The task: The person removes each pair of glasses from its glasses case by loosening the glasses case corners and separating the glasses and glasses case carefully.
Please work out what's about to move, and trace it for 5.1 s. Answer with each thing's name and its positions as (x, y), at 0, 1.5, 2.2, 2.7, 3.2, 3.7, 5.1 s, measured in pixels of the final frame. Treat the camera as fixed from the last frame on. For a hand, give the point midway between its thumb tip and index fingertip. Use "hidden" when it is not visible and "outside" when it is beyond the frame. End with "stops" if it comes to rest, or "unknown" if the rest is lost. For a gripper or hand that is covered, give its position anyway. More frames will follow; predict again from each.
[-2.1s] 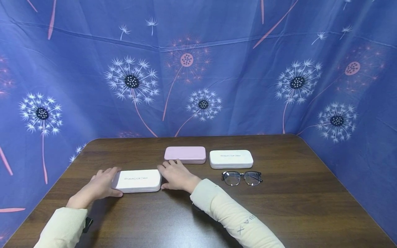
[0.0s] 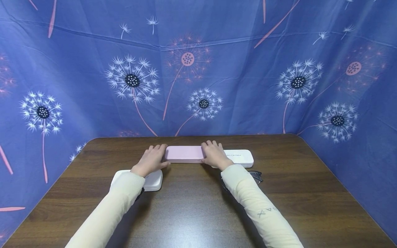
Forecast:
pink glasses case: (185, 154) (186, 154) (186, 153) (188, 155) (190, 161) (193, 169) (196, 182)
left hand: (171, 156) (173, 156) (173, 155) (174, 156) (176, 162) (178, 170) (181, 185)
right hand: (205, 155) (204, 158) (204, 157) (206, 159) (209, 163) (212, 170) (215, 185)

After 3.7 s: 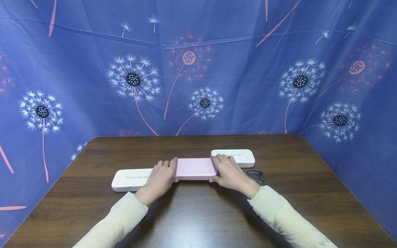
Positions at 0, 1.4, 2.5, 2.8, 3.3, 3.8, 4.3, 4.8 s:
pink glasses case: (194, 169) (197, 183) stops
left hand: (179, 170) (182, 185) (181, 187) stops
right hand: (214, 170) (217, 185) stops

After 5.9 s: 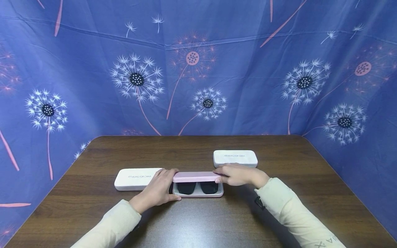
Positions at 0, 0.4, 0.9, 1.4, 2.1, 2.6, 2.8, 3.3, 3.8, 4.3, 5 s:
right hand: (218, 179) (221, 170) (219, 167) (217, 160) (208, 169) (203, 181) (203, 184) stops

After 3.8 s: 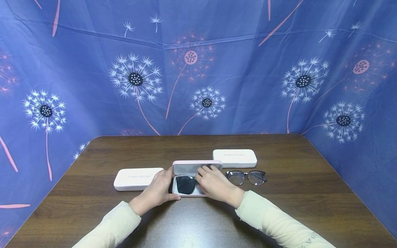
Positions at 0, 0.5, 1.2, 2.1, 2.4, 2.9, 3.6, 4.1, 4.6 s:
black sunglasses: (196, 185) (196, 184) (195, 184) (208, 184) (217, 184) (229, 185) (245, 187) (249, 191) (249, 193)
right hand: (201, 185) (200, 185) (200, 184) (215, 183) (223, 183) (235, 183) (252, 185) (254, 189) (256, 192)

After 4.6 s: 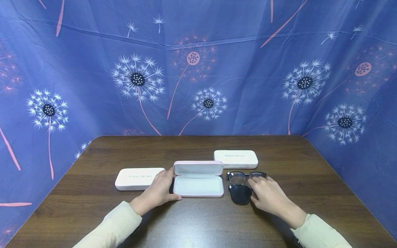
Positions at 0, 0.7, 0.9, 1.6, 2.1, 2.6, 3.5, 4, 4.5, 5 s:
right hand: (257, 193) (257, 193) (252, 188) (234, 174) (222, 163) (217, 162) (216, 165) (215, 165) (213, 166) (213, 171)

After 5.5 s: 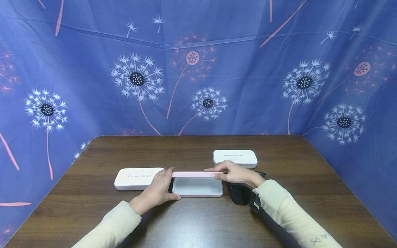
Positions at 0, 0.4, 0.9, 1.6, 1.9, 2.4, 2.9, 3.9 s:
pink glasses case: (198, 184) (198, 184) (198, 185) (198, 185) (198, 185) (199, 185) (198, 185) (191, 162)
left hand: (180, 185) (180, 185) (181, 186) (182, 186) (182, 187) (183, 188) (183, 188) (176, 163)
right hand: (212, 176) (212, 178) (212, 182) (212, 191) (213, 191) (218, 187) (219, 187) (210, 164)

